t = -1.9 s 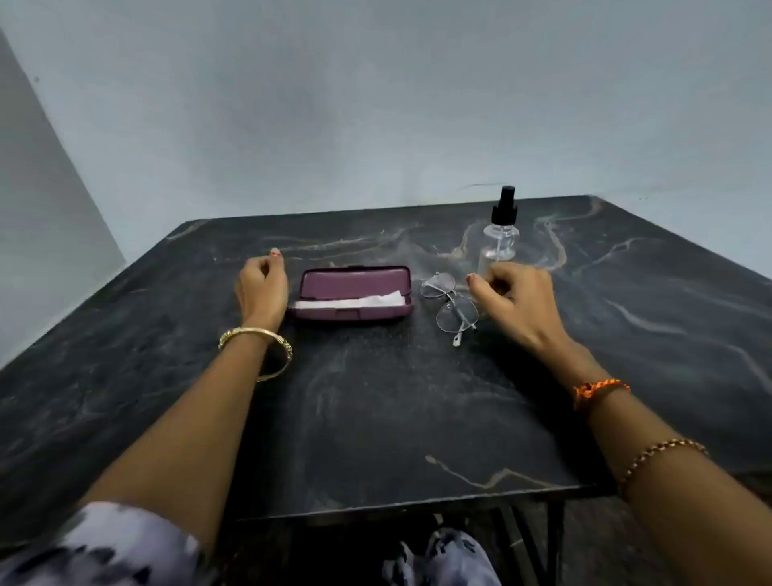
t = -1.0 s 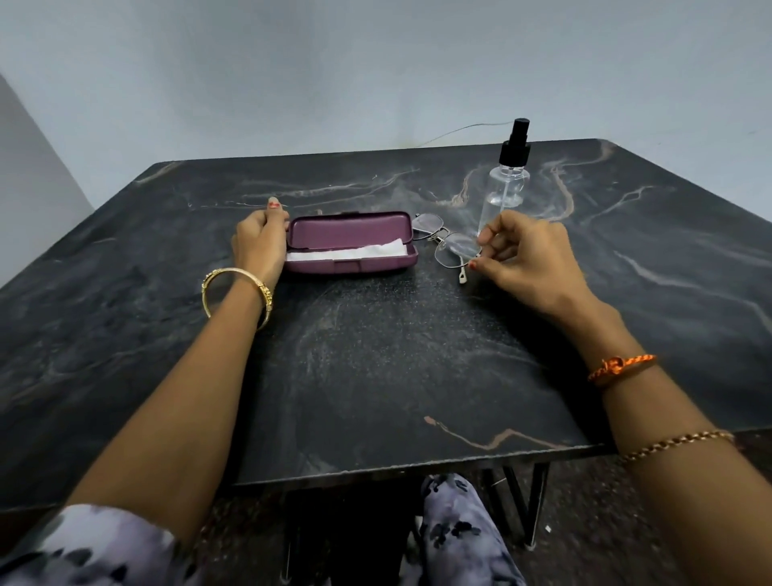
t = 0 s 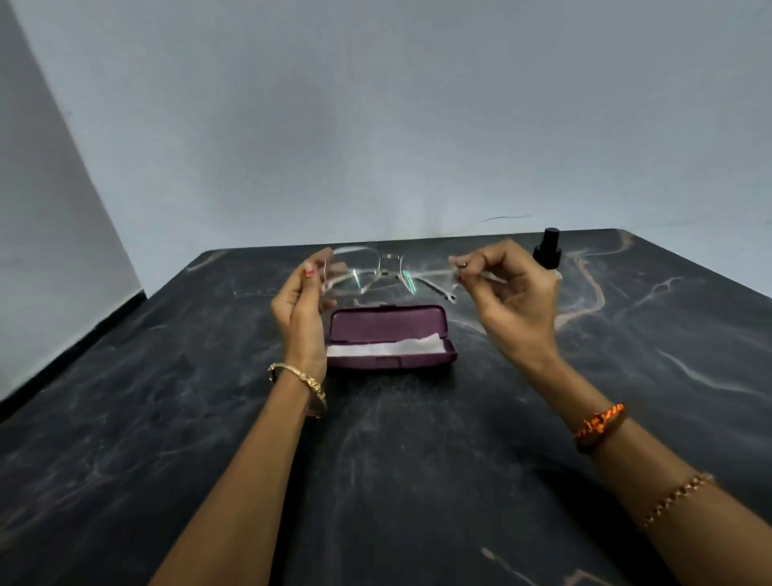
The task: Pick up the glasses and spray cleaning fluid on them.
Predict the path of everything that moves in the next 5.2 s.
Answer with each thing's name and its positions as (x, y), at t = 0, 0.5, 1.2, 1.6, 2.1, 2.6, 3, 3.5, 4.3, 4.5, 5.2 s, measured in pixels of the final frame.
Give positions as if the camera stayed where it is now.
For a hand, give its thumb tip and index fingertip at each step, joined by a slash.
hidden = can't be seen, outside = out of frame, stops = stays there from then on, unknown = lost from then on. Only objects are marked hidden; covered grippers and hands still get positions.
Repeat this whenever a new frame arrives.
metal-framed eyeglasses: (390, 269) (431, 264) (441, 256) (449, 256) (455, 268) (457, 255) (477, 220) (500, 238) (489, 231) stops
clear spray bottle with black nozzle: (548, 260) (548, 260) (548, 260) (548, 260) (548, 260) (548, 260) (548, 260) (541, 288) (547, 284) (554, 284) (561, 287)
left hand: (316, 264)/(334, 253) (362, 267)/(375, 261) (369, 251)/(373, 248) (377, 250)/(376, 240) (399, 260)/(400, 250) (394, 246)/(398, 236) (420, 211)/(427, 208) (449, 218)/(452, 208) (434, 221)/(435, 209) stops
right hand: (458, 267)/(468, 267) (492, 258)/(502, 244) (503, 247)/(513, 223) (524, 242)/(519, 232) (518, 254)/(520, 238) (552, 253)/(563, 215) (516, 281)/(559, 225) (514, 287)/(560, 217) (521, 284)/(550, 212) (528, 280)/(556, 215) (536, 274)/(558, 222)

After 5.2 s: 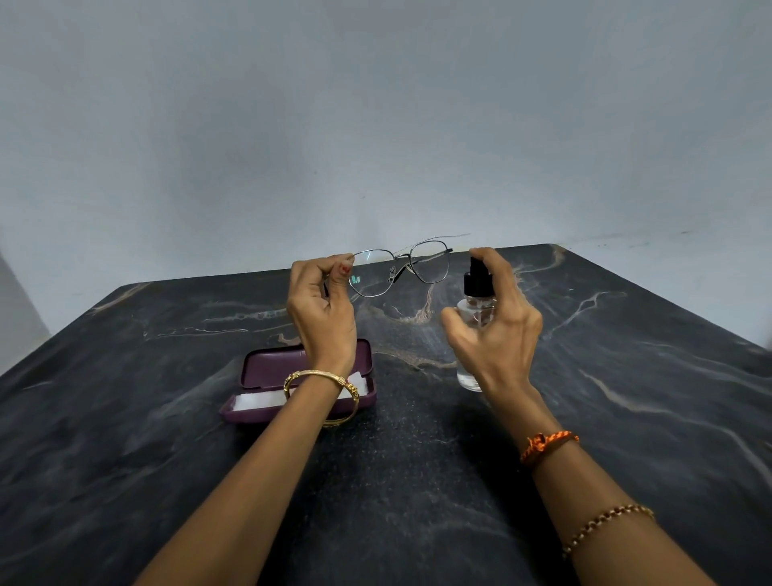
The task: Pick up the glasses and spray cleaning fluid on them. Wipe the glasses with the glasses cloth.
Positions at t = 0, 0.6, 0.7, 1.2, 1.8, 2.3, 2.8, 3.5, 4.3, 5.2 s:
metal-framed eyeglasses: (402, 266) (397, 259) (398, 261) (398, 263) (384, 251) (376, 239) (145, 246) (209, 286) (245, 305) (249, 307)
clear spray bottle with black nozzle: (475, 319) (462, 315) (444, 322) (446, 323) (483, 321) (485, 327) stops
white glasses cloth: (265, 399) (265, 399) (265, 399) (265, 399) (265, 399) (265, 399) (265, 399) (265, 399) (296, 398) (303, 391)
left hand: (343, 256)/(346, 246) (337, 255)/(340, 249) (338, 255)/(342, 251) (340, 254)/(342, 247) (321, 251)/(329, 252) (304, 242)/(314, 238) (70, 275)/(92, 280) (123, 291)/(126, 291) (165, 299)/(158, 287) (168, 299)/(161, 288)
right hand: (453, 305)/(470, 250) (437, 308)/(467, 237) (422, 315)/(440, 247) (425, 311)/(450, 245) (458, 316)/(503, 262) (443, 295)/(498, 247) (346, 358)/(348, 337) (314, 373)/(328, 366) (345, 374)/(357, 368) (352, 379)/(348, 365)

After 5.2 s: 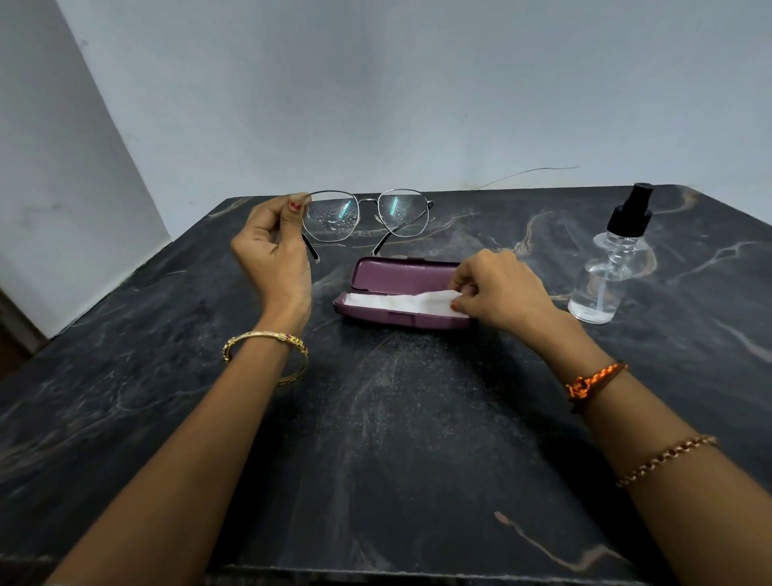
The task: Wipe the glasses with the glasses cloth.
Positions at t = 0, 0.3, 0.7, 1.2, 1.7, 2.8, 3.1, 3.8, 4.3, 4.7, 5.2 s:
metal-framed eyeglasses: (368, 213) (369, 212) (370, 200) (419, 211) (432, 216) (438, 226) (432, 222) (442, 235) (439, 230) (444, 218) (447, 222)
white glasses cloth: (405, 303) (417, 282) (450, 248) (462, 221) (458, 224) (461, 222) (458, 229) (464, 235) (472, 233) (478, 220) (493, 223)
left hand: (299, 196)/(293, 184) (298, 195)/(291, 181) (295, 195)/(303, 193) (349, 208)/(357, 204) (365, 214)/(373, 209) (369, 212)/(374, 204) (360, 203)/(368, 197) (379, 219)/(381, 206) (366, 213)/(373, 204) (375, 220)/(381, 194) (379, 217)/(392, 192)
right hand: (453, 298)/(449, 284) (450, 256)/(451, 273) (482, 224)/(465, 222) (505, 188)/(472, 189) (468, 212)/(482, 197) (468, 207)/(466, 202) (467, 221)/(456, 203) (457, 227)/(464, 210) (481, 197)/(474, 208) (484, 199)/(480, 191) (503, 188)/(501, 197)

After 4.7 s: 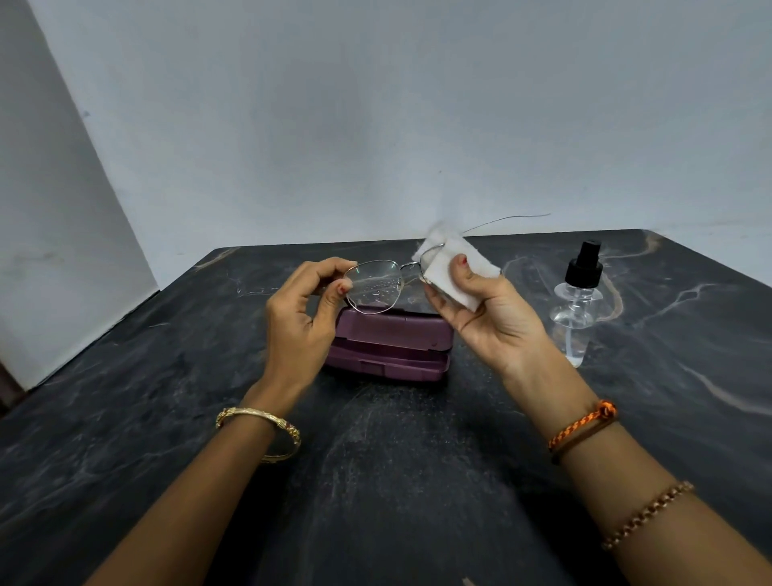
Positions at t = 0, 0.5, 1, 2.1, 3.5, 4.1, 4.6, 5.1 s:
metal-framed eyeglasses: (410, 274) (413, 278) (409, 277) (417, 279) (409, 281) (380, 257) (370, 244) (386, 254)
white glasses cloth: (454, 267) (467, 271) (454, 276) (461, 271) (450, 277) (467, 267) (439, 286) (403, 295)
left hand: (345, 277)/(350, 254) (349, 274)/(358, 253) (343, 270)/(340, 236) (352, 276)/(357, 255) (347, 271)/(353, 249) (315, 261)/(317, 236) (308, 261)/(305, 239) (327, 269)/(325, 248)
right hand: (447, 255)/(444, 248) (465, 244)/(464, 253) (439, 264)/(444, 258) (453, 260)/(450, 251) (437, 275)/(436, 270) (462, 251)/(459, 256) (441, 268)/(444, 270) (417, 275)/(411, 266)

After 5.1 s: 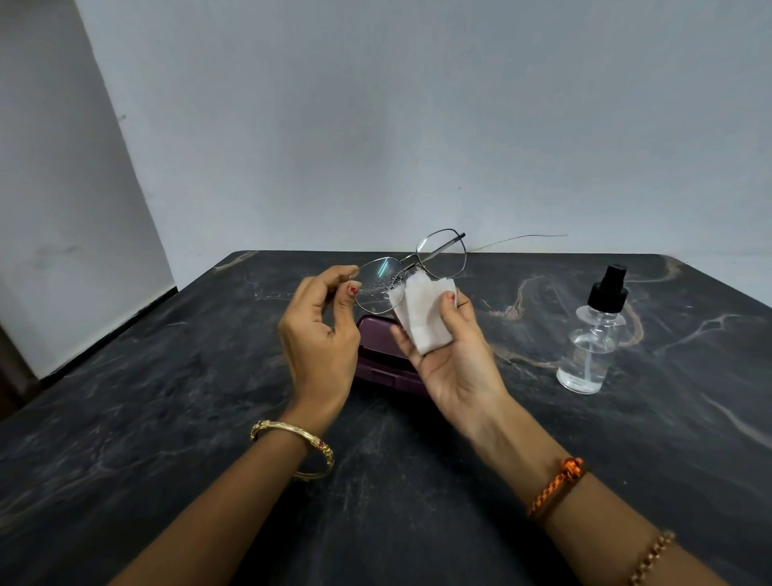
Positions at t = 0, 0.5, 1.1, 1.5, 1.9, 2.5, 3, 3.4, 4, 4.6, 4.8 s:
metal-framed eyeglasses: (410, 267) (419, 273) (428, 277) (422, 276) (448, 290) (467, 272) (460, 278) (476, 291) (468, 280) (467, 296) (460, 287)
white glasses cloth: (423, 309) (417, 318) (418, 321) (414, 317) (418, 316) (437, 299) (423, 310) (433, 302) (435, 308) (420, 323) (431, 327)
left hand: (350, 279)/(351, 258) (356, 284)/(360, 265) (362, 291)/(366, 269) (356, 285)/(359, 265) (375, 297)/(382, 283) (395, 297)/(397, 269) (383, 290)/(385, 262) (400, 301)/(408, 280) (395, 293)/(394, 262) (385, 290)/(391, 266) (382, 285)/(387, 261)
right hand: (438, 289)/(434, 281) (428, 298)/(419, 289) (428, 296)/(421, 289) (432, 291)/(419, 284) (417, 297)/(400, 278) (438, 279)/(423, 275) (418, 295)/(416, 280) (433, 285)/(419, 278) (424, 290)/(427, 283) (403, 315)/(406, 297) (413, 319)/(424, 311)

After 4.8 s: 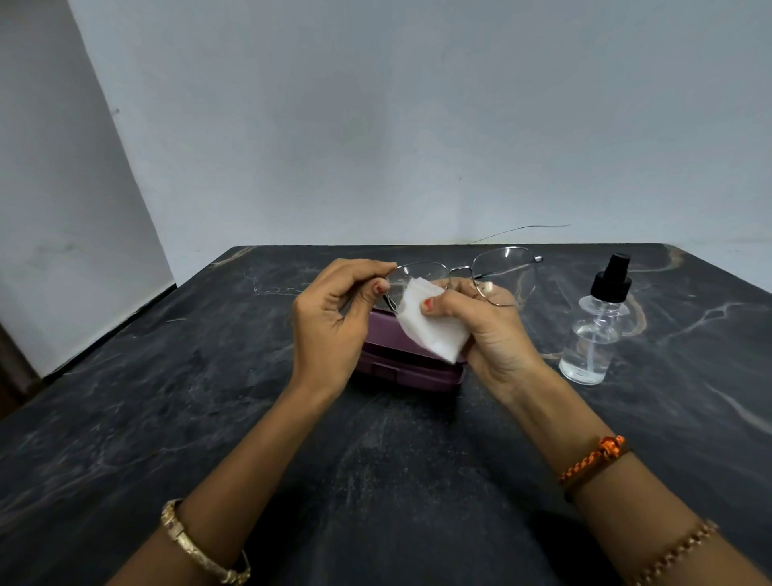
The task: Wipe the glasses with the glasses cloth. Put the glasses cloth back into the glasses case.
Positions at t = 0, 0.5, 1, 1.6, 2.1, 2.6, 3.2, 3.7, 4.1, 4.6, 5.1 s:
metal-framed eyeglasses: (461, 278) (472, 275) (469, 289) (460, 260) (451, 259) (391, 240) (394, 265) (396, 267) (398, 270) (420, 288) (417, 288)
white glasses cloth: (432, 319) (439, 297) (417, 317) (439, 318) (440, 314) (473, 295) (498, 332) (497, 347) (491, 352) stops
left hand: (382, 277)/(386, 253) (391, 284)/(394, 254) (391, 287)/(390, 261) (391, 281)/(395, 243) (381, 274)/(394, 247) (323, 250)/(333, 235) (325, 268)/(338, 253) (327, 269)/(336, 252) (327, 270)/(336, 252) (350, 276)/(361, 266) (353, 277)/(361, 262)
right hand: (414, 311)/(425, 303) (436, 273)/(436, 272) (409, 308)/(412, 298) (426, 315)/(420, 297) (431, 308)/(424, 300) (474, 276)/(479, 270) (516, 313)/(504, 293) (505, 330)/(502, 293) (492, 310)/(484, 300) (494, 279)/(477, 271) (488, 275)/(477, 274)

